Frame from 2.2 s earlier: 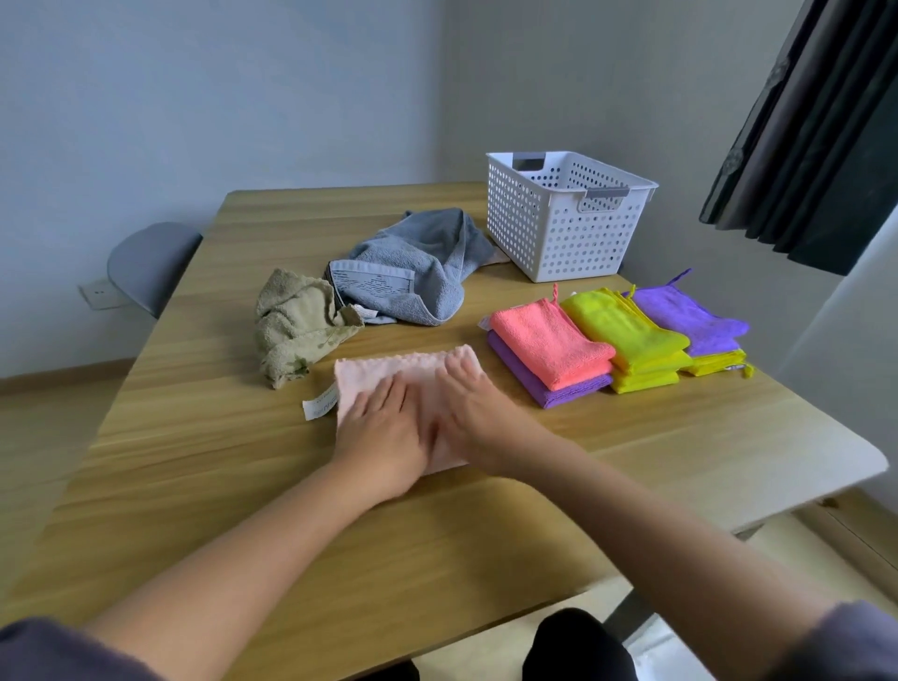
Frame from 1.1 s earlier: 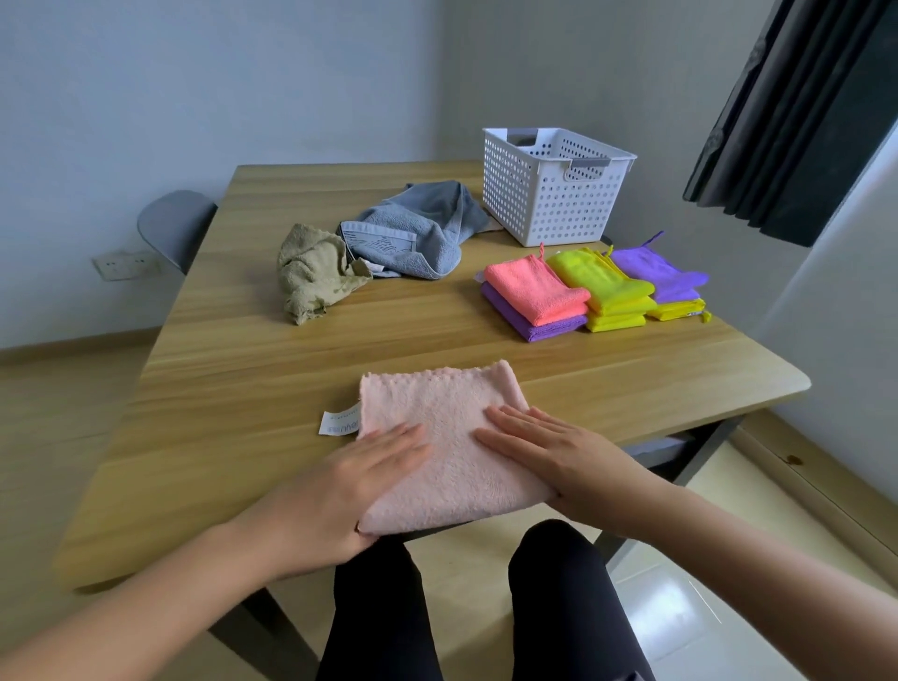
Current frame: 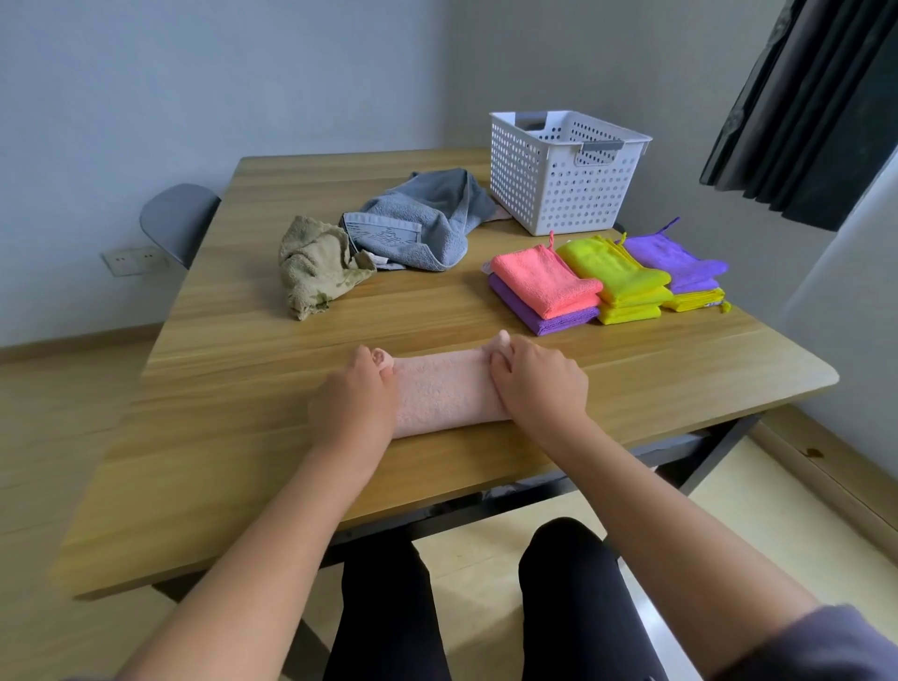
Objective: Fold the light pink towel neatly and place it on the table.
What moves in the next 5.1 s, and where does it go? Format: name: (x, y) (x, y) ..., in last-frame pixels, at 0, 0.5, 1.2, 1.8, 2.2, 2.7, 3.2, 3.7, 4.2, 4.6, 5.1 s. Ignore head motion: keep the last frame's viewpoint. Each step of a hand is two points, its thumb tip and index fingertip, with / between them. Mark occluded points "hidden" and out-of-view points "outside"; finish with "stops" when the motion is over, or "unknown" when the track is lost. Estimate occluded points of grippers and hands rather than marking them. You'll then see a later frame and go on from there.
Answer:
light pink towel: (445, 390) (454, 393) (439, 387) (542, 385) (684, 377) (756, 359) (747, 339) (714, 317) (702, 309) (706, 304) (704, 301)
stack of folded coral and purple towels: (544, 286) (544, 286) (544, 286) (544, 286) (544, 286) (544, 286) (544, 286) (538, 258) (525, 259) (537, 253) (537, 253)
stack of folded yellow towels: (616, 277) (616, 277) (616, 277) (616, 277) (616, 277) (616, 277) (616, 277) (609, 256) (601, 244) stops
left hand: (383, 355)/(370, 371) (412, 391)/(410, 367) (369, 361)/(354, 325) (424, 367)/(417, 323) (509, 345)/(501, 312) (515, 344)/(506, 312) (585, 335)/(581, 268) (595, 300)/(597, 267) (603, 283)/(606, 246) (595, 308)/(603, 259) (445, 321)/(441, 282)
right hand: (502, 341)/(517, 356) (509, 348)/(499, 334) (408, 398)/(400, 342) (531, 396)/(509, 344) (675, 378)/(652, 334) (736, 351)/(725, 315) (720, 336)/(711, 301) (695, 315)/(683, 284) (685, 308)/(673, 278) (676, 300)/(682, 263) (529, 338)/(529, 287)

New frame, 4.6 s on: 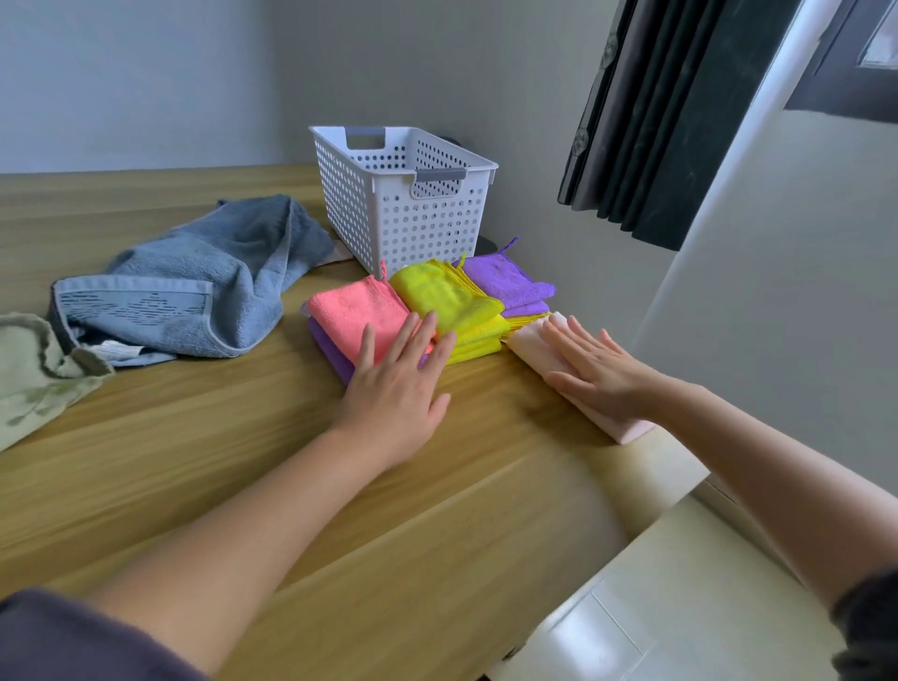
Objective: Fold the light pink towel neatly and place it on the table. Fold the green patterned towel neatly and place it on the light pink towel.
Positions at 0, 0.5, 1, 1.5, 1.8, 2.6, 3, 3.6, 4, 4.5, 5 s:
green floral patterned towel: (39, 372) (39, 372) (57, 383) (146, 391) (187, 377) (200, 440) (202, 417) (213, 405) (186, 414) (165, 367) (209, 480)
left hand: (445, 397)/(448, 329) (199, 475)/(192, 404) (34, 468)/(46, 433) (90, 497)/(93, 463) (6, 438)/outside (15, 453)/(17, 451) outside/(21, 417) outside outside outside outside
right hand: (541, 374)/(544, 321) (342, 482)/(342, 392) (180, 444)/(181, 378) (222, 426)/(208, 416) (275, 359)/(258, 358) (247, 402)/(231, 397) (257, 359)/(247, 358) (266, 358)/(252, 354) (292, 326)/(283, 320) (303, 308)/(298, 311) (300, 366)/(308, 328)

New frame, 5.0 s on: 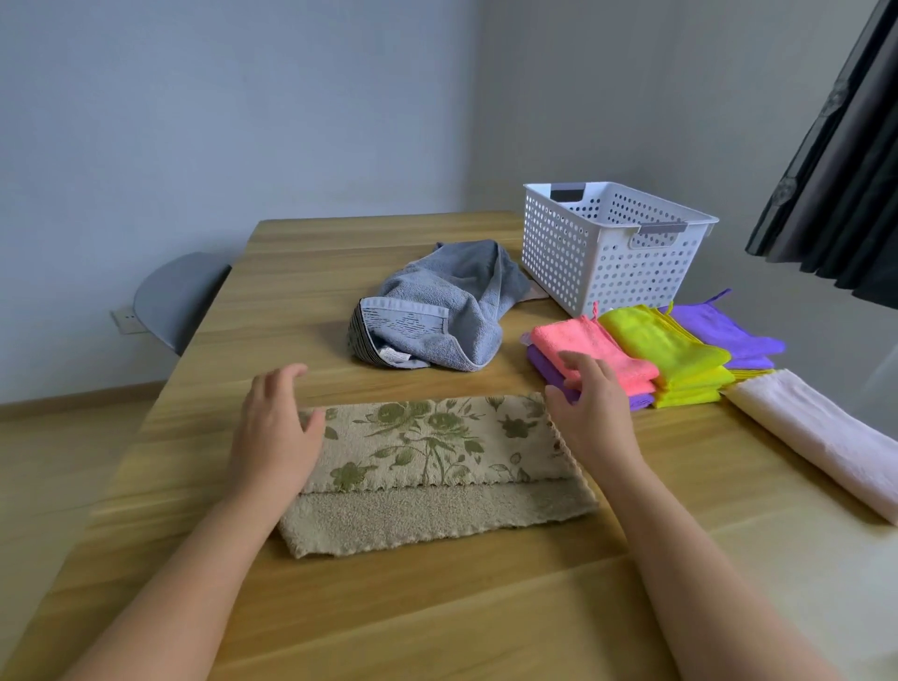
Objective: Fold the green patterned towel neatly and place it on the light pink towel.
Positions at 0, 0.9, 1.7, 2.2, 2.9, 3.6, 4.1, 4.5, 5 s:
green floral patterned towel: (438, 470) (434, 481) (452, 515) (474, 584) (473, 582) (483, 582) (485, 558) (486, 560) (448, 629)
left hand: (319, 406)/(304, 371) (308, 558)/(331, 534) (322, 478)/(322, 482) (322, 504)/(331, 500) (342, 524)/(320, 516) (347, 531)/(330, 520) (361, 489)/(315, 479) (456, 545)/(440, 459) (446, 571)/(371, 585)
right hand: (549, 387)/(556, 356) (580, 502)/(559, 495) (588, 466)/(582, 449) (604, 469)/(596, 473) (600, 489)/(606, 482) (605, 487)/(609, 486) (633, 487)/(634, 489) (504, 551)/(514, 469) (519, 515)/(531, 461)

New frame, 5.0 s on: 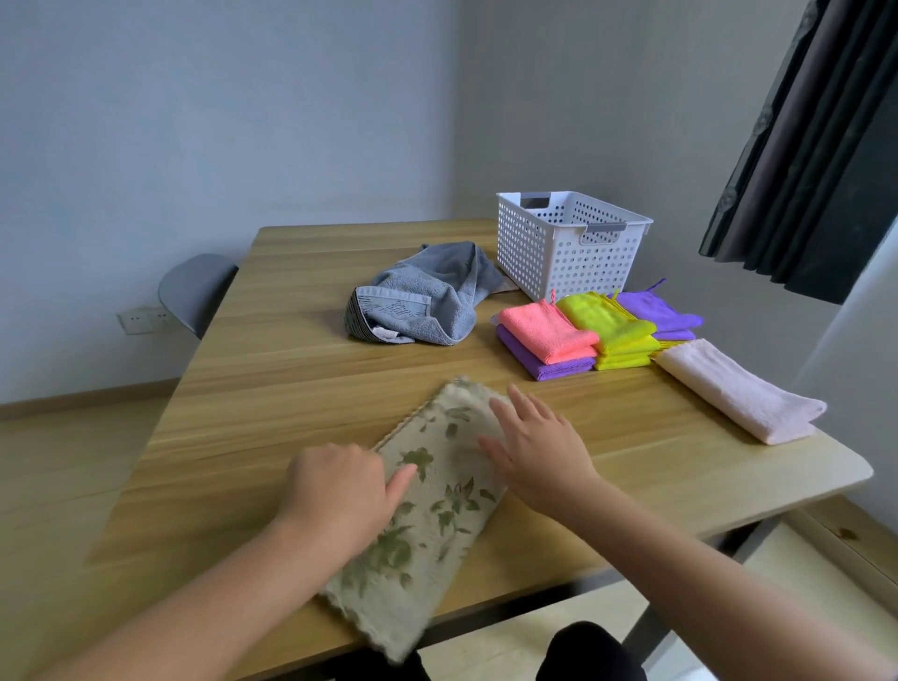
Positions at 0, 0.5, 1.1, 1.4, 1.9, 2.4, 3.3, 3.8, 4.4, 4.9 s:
green floral patterned towel: (424, 508) (440, 515) (445, 518) (442, 521) (449, 466) (439, 441) (437, 444) (470, 531) (475, 504) (472, 503)
left hand: (421, 458)/(367, 479) (439, 489)/(430, 424) (440, 591)/(447, 491) outside/(451, 538) (419, 434)/(405, 452) (393, 398)/(388, 403) (449, 475)/(431, 412) (451, 647)/(465, 528) (437, 496)/(430, 515) (434, 517)/(431, 466)
right hand: (477, 431)/(490, 399) (476, 465)/(466, 410) (507, 595)/(465, 533) (501, 589)/(465, 541) (501, 431)/(494, 449) (478, 391)/(483, 399) (445, 470)/(450, 414) (536, 594)/(493, 527) (517, 485)/(518, 487) (509, 499)/(521, 473)

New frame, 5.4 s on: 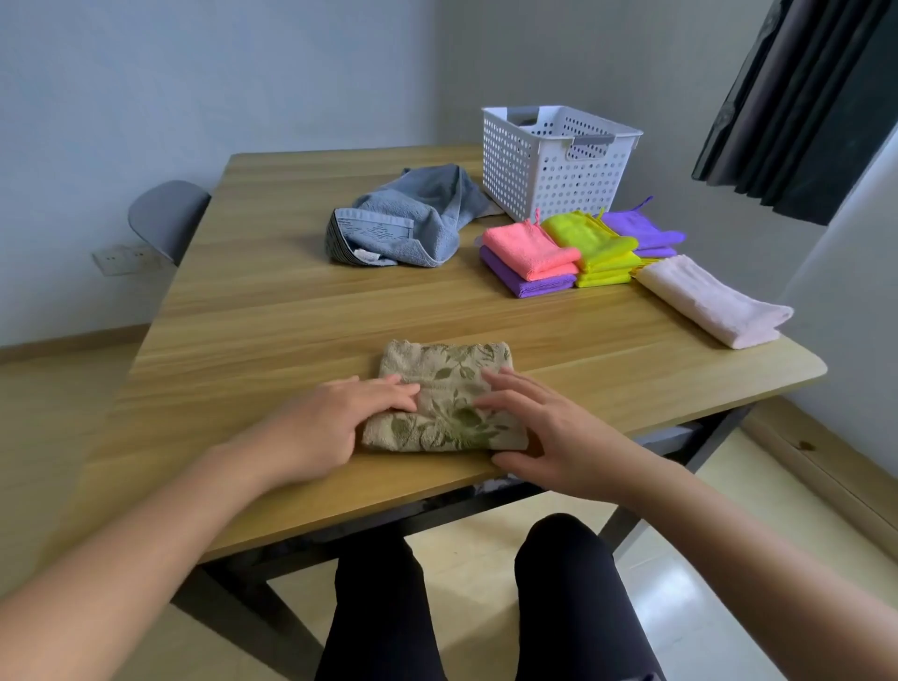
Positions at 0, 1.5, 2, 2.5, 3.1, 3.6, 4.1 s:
green floral patterned towel: (448, 397) (440, 413) (437, 406) (429, 407) stops
left hand: (334, 412)/(423, 398) (486, 386)/(506, 359) (405, 360)/(396, 333) (415, 363)/(409, 327) (397, 398)/(405, 350) (401, 387)/(417, 344) (395, 376)/(408, 358)
right hand: (495, 456)/(470, 404) (495, 452)/(460, 451) (445, 356)/(442, 327) (435, 367)/(435, 329) (463, 383)/(445, 363) (467, 379)/(440, 360) (458, 378)/(440, 345)

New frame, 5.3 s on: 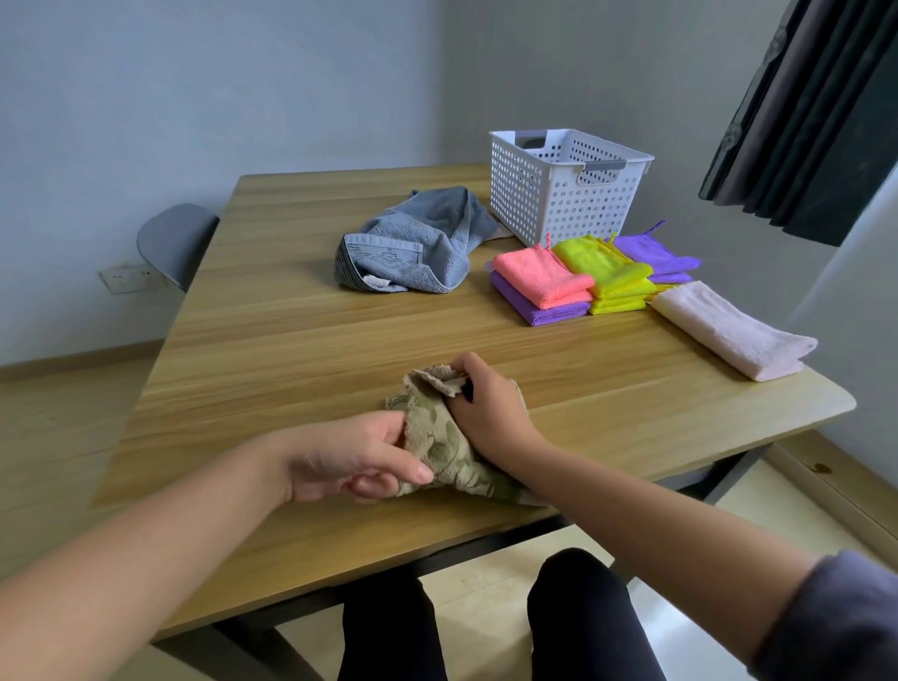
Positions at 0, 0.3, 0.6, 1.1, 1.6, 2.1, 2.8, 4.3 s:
green floral patterned towel: (446, 438) (447, 443) (448, 443) (444, 453) (459, 456) (463, 471) (456, 431) (732, 300)
left hand: (435, 490)/(422, 469) (438, 502)/(416, 490) (435, 499)/(451, 460) (432, 505)/(404, 505) (444, 432)/(433, 375) (457, 548)/(443, 438) (416, 403)/(403, 427) (680, 274)/(706, 265)
right hand: (453, 390)/(445, 372) (455, 394)/(443, 375) (453, 398)/(441, 376) (441, 396)/(437, 366) (459, 399)/(458, 348) (500, 552)/(477, 444) (497, 390)/(520, 420) (775, 327)/(753, 276)

